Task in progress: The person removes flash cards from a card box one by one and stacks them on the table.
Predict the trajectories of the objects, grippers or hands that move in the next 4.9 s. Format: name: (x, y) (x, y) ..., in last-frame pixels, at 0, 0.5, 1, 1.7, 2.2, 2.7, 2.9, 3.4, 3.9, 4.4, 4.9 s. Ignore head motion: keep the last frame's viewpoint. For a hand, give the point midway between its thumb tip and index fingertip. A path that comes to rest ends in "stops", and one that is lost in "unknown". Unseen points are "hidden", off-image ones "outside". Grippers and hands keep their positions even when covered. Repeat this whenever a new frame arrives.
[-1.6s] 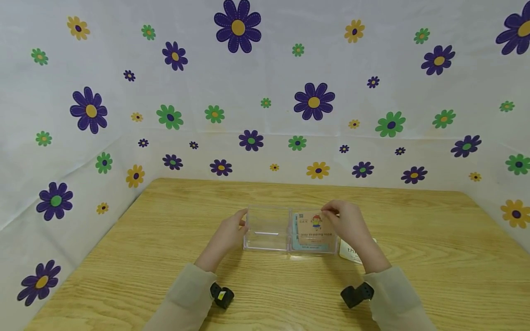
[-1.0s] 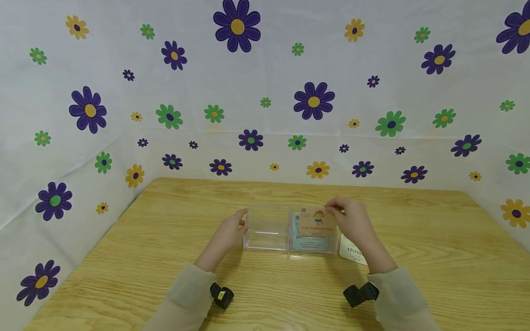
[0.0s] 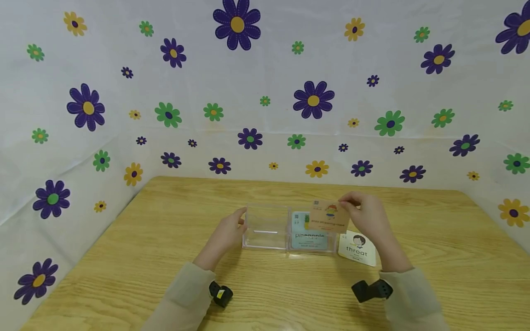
orange skipping rope flash card: (330, 216) (347, 218) (361, 226) (360, 237) (359, 240) (358, 241) (358, 242) (358, 243) (357, 243) (351, 247) (351, 247)
right hand: (327, 200) (343, 200) (354, 208) (355, 220) (354, 224) (353, 223) (353, 223) (354, 223) (354, 223) (353, 220) (345, 211)

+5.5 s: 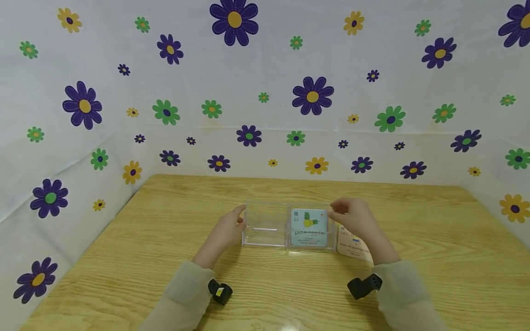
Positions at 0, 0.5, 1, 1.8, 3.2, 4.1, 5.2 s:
right hand: (318, 206) (310, 207) (307, 211) (307, 211) (310, 207) (312, 205) (315, 202)

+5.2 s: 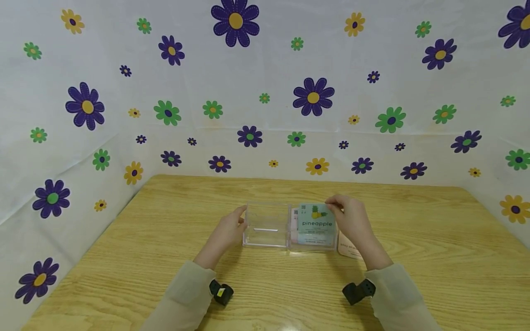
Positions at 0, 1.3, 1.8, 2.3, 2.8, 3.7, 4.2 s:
teal pineapple flash card: (316, 222) (337, 211) (355, 217) (361, 231) (359, 238) stops
right hand: (315, 202) (337, 195) (353, 199) (356, 211) (354, 220) stops

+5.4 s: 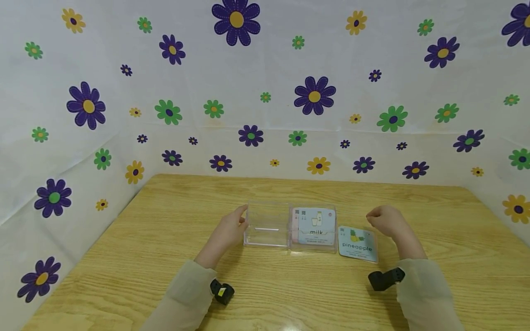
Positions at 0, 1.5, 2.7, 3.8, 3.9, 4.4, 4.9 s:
light blue milk flash card: (316, 227) (317, 227) (317, 227) (318, 219) (318, 218) (321, 213) (333, 211)
right hand: (353, 215) (316, 210) (318, 211) (321, 203) (322, 202) (327, 197) (338, 195)

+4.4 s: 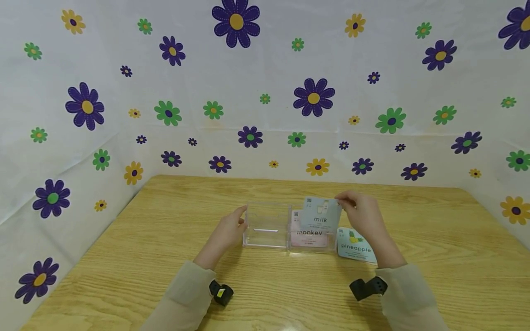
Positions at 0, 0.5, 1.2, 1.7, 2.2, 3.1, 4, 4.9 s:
light blue milk flash card: (320, 214) (332, 212) (350, 213) (354, 221) (357, 227) (356, 237) (356, 241) (355, 243)
right hand: (326, 198) (337, 196) (355, 196) (356, 202) (358, 207) (356, 220) (356, 224) (357, 225)

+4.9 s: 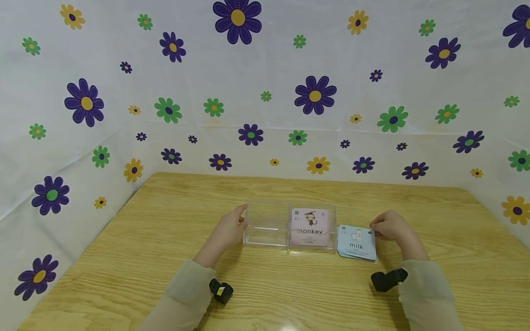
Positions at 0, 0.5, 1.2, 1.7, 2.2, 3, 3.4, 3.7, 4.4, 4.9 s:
right hand: (357, 224) (357, 225) (356, 218) (347, 205) (332, 202) (312, 208) stops

